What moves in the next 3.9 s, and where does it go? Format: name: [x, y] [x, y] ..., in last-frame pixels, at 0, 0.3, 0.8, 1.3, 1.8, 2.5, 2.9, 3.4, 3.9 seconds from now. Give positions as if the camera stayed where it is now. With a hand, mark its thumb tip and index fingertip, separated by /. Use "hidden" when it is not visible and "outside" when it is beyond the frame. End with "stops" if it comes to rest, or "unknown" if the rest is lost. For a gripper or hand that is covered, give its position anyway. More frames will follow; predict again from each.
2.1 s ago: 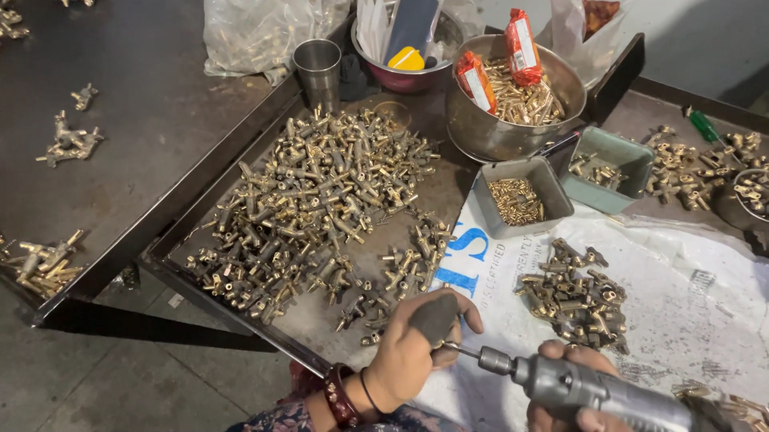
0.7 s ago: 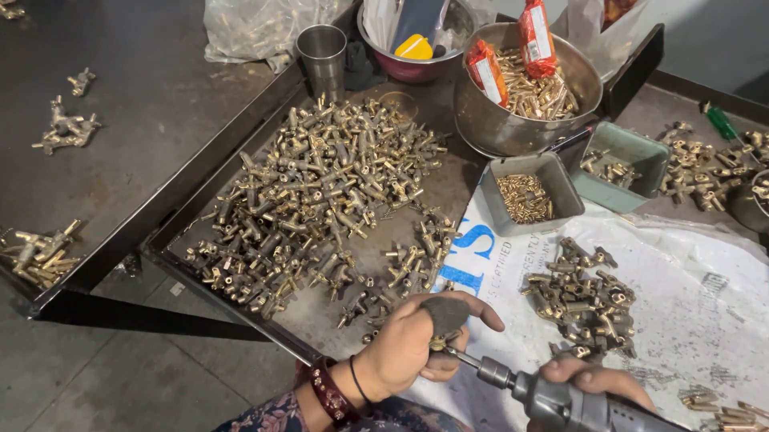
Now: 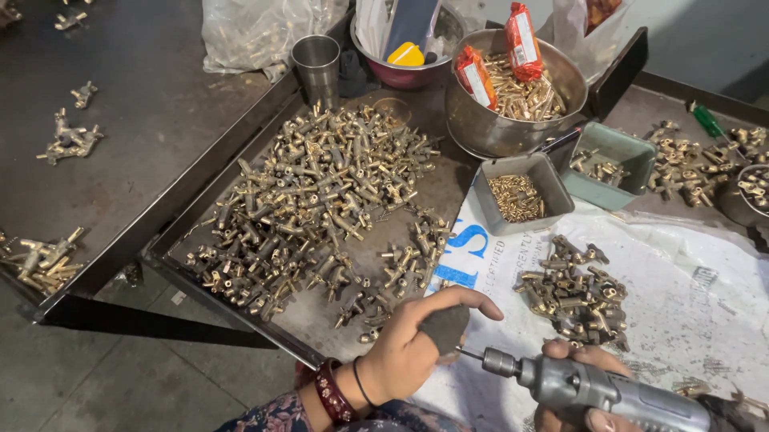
grey power screwdriver: [595, 391] [596, 383] [583, 382] [566, 387] [556, 393] [541, 410] [540, 407] [531, 403] [520, 409]
brass valve fitting: [449, 349] [443, 344] [427, 347] [159, 157] [92, 137] stops
brass valve fitting: hidden hidden hidden hidden [390, 307] [435, 326] [435, 329] stops
left hand: [455, 325]/[496, 319] [461, 317]/[496, 321] [445, 324]/[477, 318] [334, 272]/[348, 262] [404, 278]/[413, 288] [436, 283]/[455, 324] [437, 288]/[456, 316] [439, 299]/[458, 322] [437, 291]/[459, 320]
right hand: [589, 409]/[580, 354] [599, 402]/[575, 343] [572, 400]/[564, 347] [549, 407]/[548, 352] [539, 401]/[545, 356] [574, 420]/[556, 388] [563, 415]/[558, 382] [567, 415]/[550, 389] [579, 422]/[557, 406]

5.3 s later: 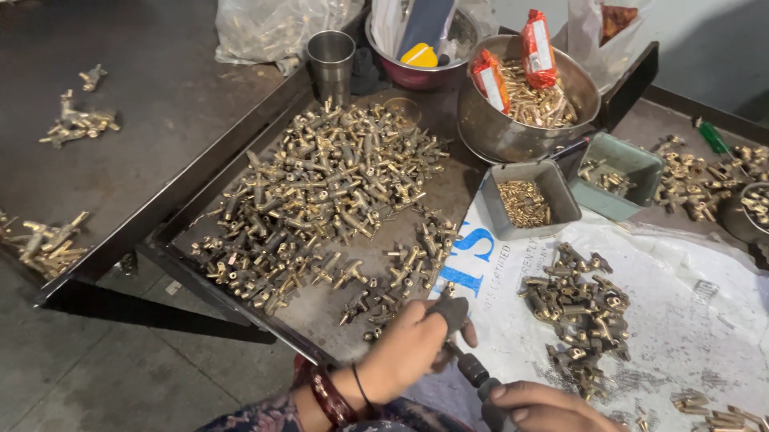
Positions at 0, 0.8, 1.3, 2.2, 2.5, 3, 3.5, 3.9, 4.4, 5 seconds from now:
grey power screwdriver: [499, 406] [483, 400] [487, 405] [546, 403] [527, 413] [526, 411] [525, 413] [545, 407] [528, 399] [536, 412]
brass valve fitting: [446, 342] [112, 78] stops
brass valve fitting: hidden hidden hidden [424, 315] [431, 334] [430, 325] [436, 347] [183, 140] [75, 140] [75, 140]
brass valve fitting: hidden hidden hidden hidden [329, 263] [329, 263] [329, 263] [329, 263] [371, 294] [419, 331]
left hand: [459, 310]/[468, 342] [346, 276]/[361, 249] [328, 282]/[329, 265] [429, 288]/[444, 293] [429, 310]/[434, 312] [436, 287]/[448, 329] [449, 312]/[460, 340] [310, 242]/[333, 231] [352, 283]/[337, 270] [426, 304]/[430, 321]
right hand: outside [524, 421]/[514, 407] [523, 427]/[507, 411] [582, 413]/[568, 382] [560, 426]/[537, 393] [566, 425]/[543, 393] [566, 418]/[544, 398] [549, 416]/[555, 382] [562, 405]/[535, 377] [561, 418]/[543, 386]

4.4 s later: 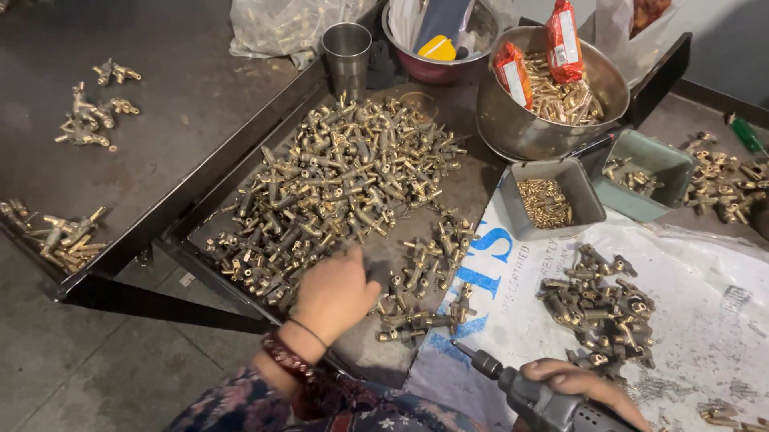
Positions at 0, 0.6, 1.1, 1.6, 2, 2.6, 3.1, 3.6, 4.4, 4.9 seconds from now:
grey power screwdriver: [553, 408] [561, 422] [552, 421] [602, 396] [608, 405] [534, 417] [534, 405] stops
brass valve fitting: [390, 295] [440, 333] [452, 330] [457, 345] [459, 345] [455, 309] [481, 340] stops
left hand: [369, 281]/[354, 268] [446, 306]/[450, 323] [455, 286]/[469, 330] [452, 305]/[475, 321] [454, 307]/[476, 324] [454, 269]/[492, 307] [483, 295]/[497, 329] [476, 286]/[516, 292] [485, 290]/[509, 288] [487, 292]/[519, 304]
right hand: [588, 414]/[558, 384] [587, 428]/[568, 394] outside/[568, 401] [595, 415]/[584, 359] [588, 424]/[585, 367] [518, 413]/[505, 390] [520, 340]/[511, 316] [523, 346]/[527, 334] [499, 345]/[505, 330] [521, 350]/[529, 334]

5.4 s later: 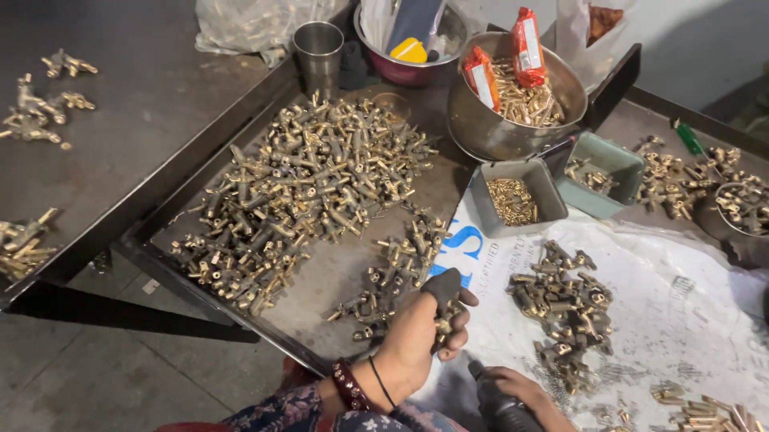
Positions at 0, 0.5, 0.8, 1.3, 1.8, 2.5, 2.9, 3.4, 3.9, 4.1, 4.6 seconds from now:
grey power screwdriver: [507, 410] [605, 411] [612, 393] [589, 400] [567, 406] [545, 411] [529, 405] [526, 416] [518, 419] [513, 415] [539, 417]
brass valve fitting: [443, 324] [502, 390] [514, 400] [453, 340] [455, 349] [184, 170] [69, 93] hidden hidden hidden hidden
brass valve fitting: hidden hidden hidden [348, 315] [348, 315] [348, 315] [340, 319] [333, 323] [363, 285] [357, 277] [441, 345]
left hand: [450, 279]/[466, 307] [498, 413]/[517, 385] [501, 416]/[510, 386] [461, 296]/[480, 337] [456, 309]/[485, 323] [323, 238]/[348, 227] [331, 324]/[322, 315] [331, 338]/[322, 316] [359, 303]/[354, 270] [351, 295]/[352, 266] [462, 313]/[461, 338]
right hand: [510, 407]/[498, 384] [605, 393]/[581, 343] [581, 412]/[565, 359] unknown

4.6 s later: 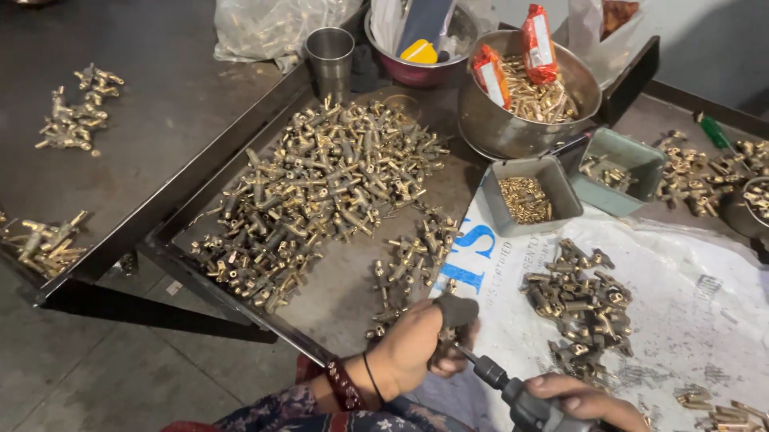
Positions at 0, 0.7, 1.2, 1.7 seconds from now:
grey power screwdriver: [547, 414] [568, 412] stops
brass valve fitting: [446, 340] [447, 340] [455, 352] [120, 152]
left hand: [467, 308]/[466, 333] [464, 300]/[480, 332] [471, 318]/[486, 345] [362, 281]/[376, 259]
right hand: [592, 418]/[568, 398] [602, 405]/[590, 392] [580, 412]/[579, 387] [582, 415]/[575, 385]

